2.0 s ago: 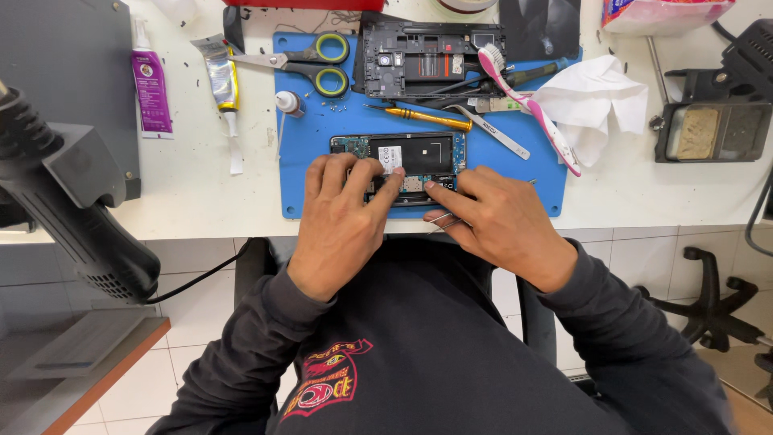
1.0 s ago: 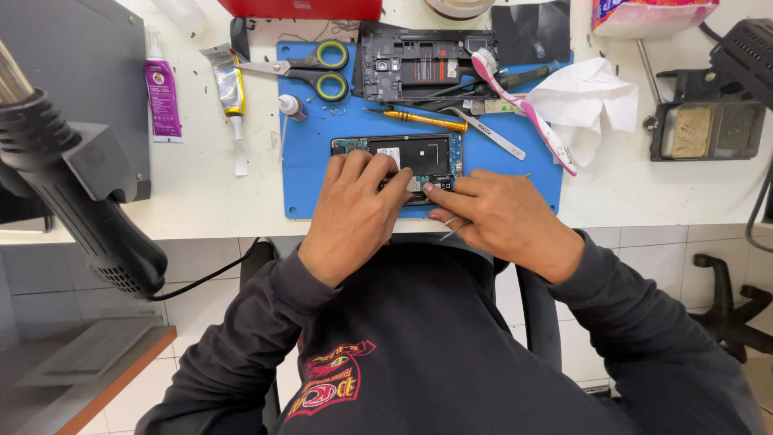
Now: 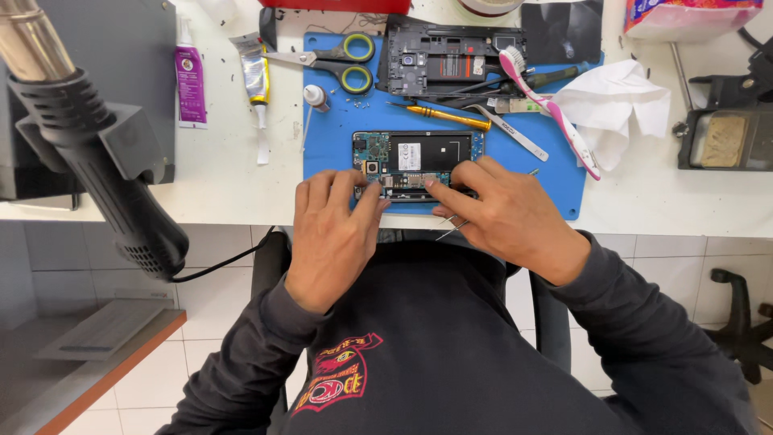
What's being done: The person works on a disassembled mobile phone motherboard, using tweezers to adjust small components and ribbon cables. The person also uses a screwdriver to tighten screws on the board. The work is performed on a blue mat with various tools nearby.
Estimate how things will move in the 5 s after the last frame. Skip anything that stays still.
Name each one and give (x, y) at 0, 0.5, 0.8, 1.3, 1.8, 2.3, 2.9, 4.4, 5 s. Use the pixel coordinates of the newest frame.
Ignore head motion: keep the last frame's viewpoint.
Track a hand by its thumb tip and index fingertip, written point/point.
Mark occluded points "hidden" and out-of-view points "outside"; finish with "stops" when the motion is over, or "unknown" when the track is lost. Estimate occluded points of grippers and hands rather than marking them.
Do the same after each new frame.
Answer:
green-handled metal tweezers: (483, 203) (453, 193) (436, 187) (434, 186) (427, 189) (423, 190) (420, 193) (417, 195) (415, 197)
left hand: (388, 198)/(381, 190) (339, 201)/(345, 185) (358, 209)/(361, 196) (363, 213)/(365, 199) (355, 209)/(354, 197) (354, 210)/(358, 195) (363, 210)/(363, 194) (361, 212)/(366, 188) (366, 214)/(362, 193)
right hand: (436, 208)/(433, 191) (409, 204)/(401, 187) (392, 202)/(389, 181) (389, 202)/(382, 182) (380, 207)/(371, 189) (379, 209)/(374, 192) (382, 215)/(378, 188) (384, 211)/(380, 186) (385, 210)/(376, 182)

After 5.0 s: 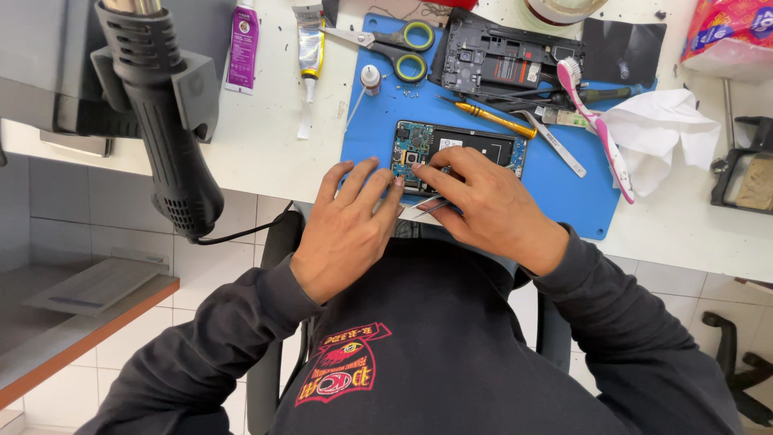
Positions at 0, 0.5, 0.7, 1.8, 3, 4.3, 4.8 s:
green-handled metal tweezers: (452, 192) (453, 193) (454, 193) (468, 196) stops
right hand: (419, 201)/(415, 172) (418, 202)/(415, 170) (419, 201)/(415, 169) (424, 208)/(423, 188) stops

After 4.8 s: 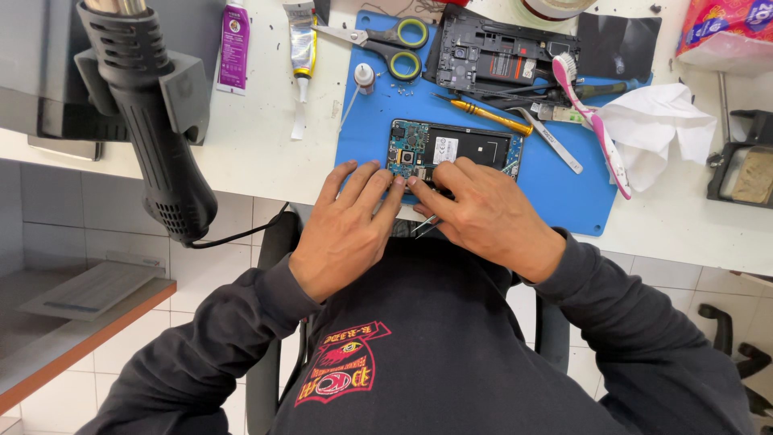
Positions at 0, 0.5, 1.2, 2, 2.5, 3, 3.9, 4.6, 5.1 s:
green-handled metal tweezers: (464, 198) (464, 200) (472, 183) (462, 198) (458, 198) (461, 196) (513, 177) (538, 169) (547, 170)
left hand: (399, 203)/(402, 182) (387, 200)/(405, 179) (391, 194)/(402, 176) (397, 189)/(402, 179) (396, 189)/(397, 181) (393, 189)/(401, 181) (389, 186)/(406, 183) (391, 186)/(408, 183) (383, 188)/(407, 180)
right hand: (416, 205)/(418, 185) (422, 205)/(416, 185) (427, 189)/(426, 168) (419, 202)/(414, 185) (412, 204)/(411, 182) (415, 203)/(413, 182) (475, 172)/(470, 146) (510, 149)/(506, 128) (516, 151)/(517, 127)

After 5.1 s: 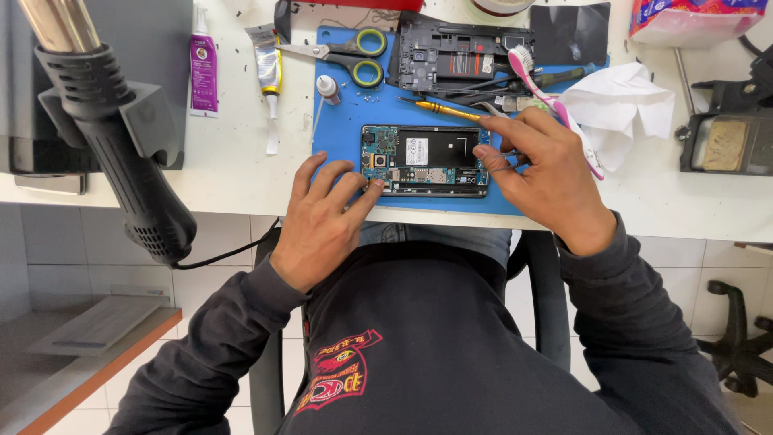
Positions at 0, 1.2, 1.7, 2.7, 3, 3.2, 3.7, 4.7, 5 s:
green-handled metal tweezers: (512, 160) (546, 164) (534, 185) (508, 177) (498, 190) (482, 193) (480, 192) (483, 170) (467, 171)
left hand: (358, 194)/(381, 184) (403, 180)/(402, 164) (453, 195)/(454, 180) (439, 175)/(441, 170) (437, 190)/(443, 180) (432, 189)/(436, 176) (432, 190)/(432, 172) (445, 189)/(440, 159) (444, 156)/(451, 158)
right hand: (481, 145)/(478, 121) (534, 164)/(525, 144) (520, 179)/(513, 171) (494, 177)/(493, 169) (475, 188)/(475, 166) (468, 194)/(459, 179) (464, 186)/(455, 176) (471, 174)/(453, 148) (462, 185)/(465, 142)

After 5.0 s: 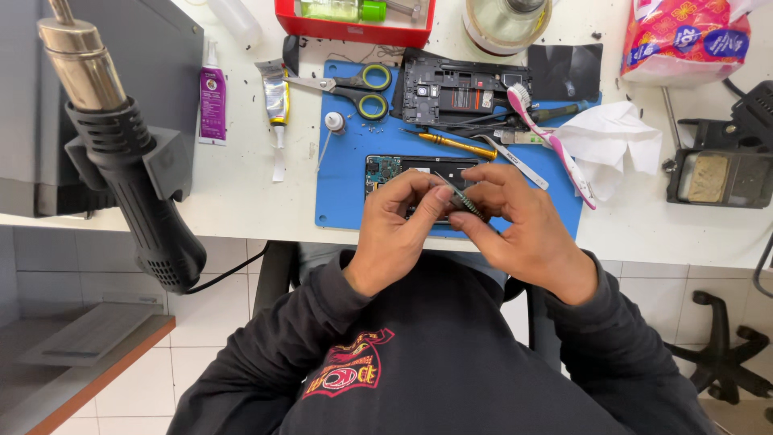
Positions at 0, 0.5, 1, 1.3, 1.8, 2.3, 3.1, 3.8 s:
green-handled metal tweezers: (469, 204) (481, 202) (415, 140) (413, 137) (424, 134) (476, 165) (445, 154) (398, 128)
left hand: (447, 190)/(453, 191) (425, 178)/(435, 188) (416, 210)/(421, 193) (415, 210)/(422, 195) (414, 210)/(422, 195) (418, 209)/(424, 196) (414, 208)/(422, 199) (411, 210)/(419, 205)
right hand: (463, 216)/(467, 176) (449, 198)/(453, 173) (389, 136)/(389, 127) (386, 134)/(386, 126) (393, 134)/(393, 128) (445, 162)/(448, 156) (416, 147)/(417, 139) (374, 124)/(367, 121)

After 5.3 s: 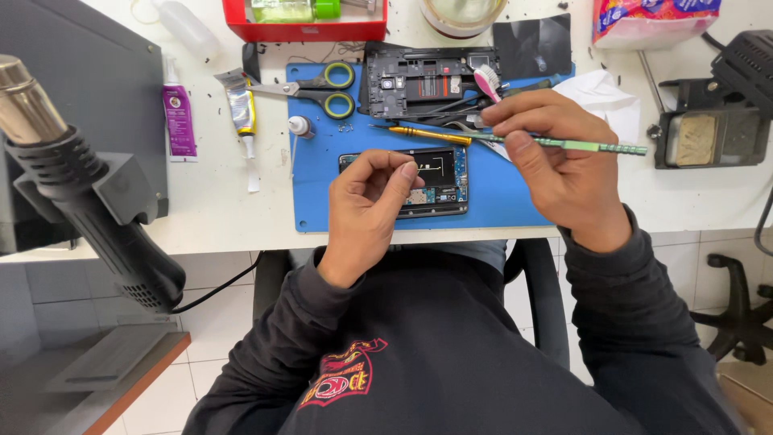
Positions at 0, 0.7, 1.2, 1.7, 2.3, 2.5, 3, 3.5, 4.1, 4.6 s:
green-handled metal tweezers: (537, 141) (514, 165) (523, 156) (501, 170) (497, 172) (495, 172) (492, 169) (498, 167) (509, 176) (509, 172)
left hand: (410, 166)/(414, 165) (436, 169)/(440, 168) (445, 160)/(451, 160) (446, 178)/(449, 162) (449, 184)/(452, 178) (441, 185)/(448, 167) (431, 177)/(444, 167) (447, 180)/(452, 174) (444, 169)/(446, 174) (428, 165)/(434, 131)
right hand: (501, 133)/(493, 135) (463, 169)/(464, 165) (476, 156)/(470, 149) (469, 169)/(466, 171) (468, 174)/(469, 178) (469, 170)/(469, 175) (470, 167)/(467, 171) (471, 164)/(468, 171) (461, 185)/(464, 171) (480, 161)/(474, 165)

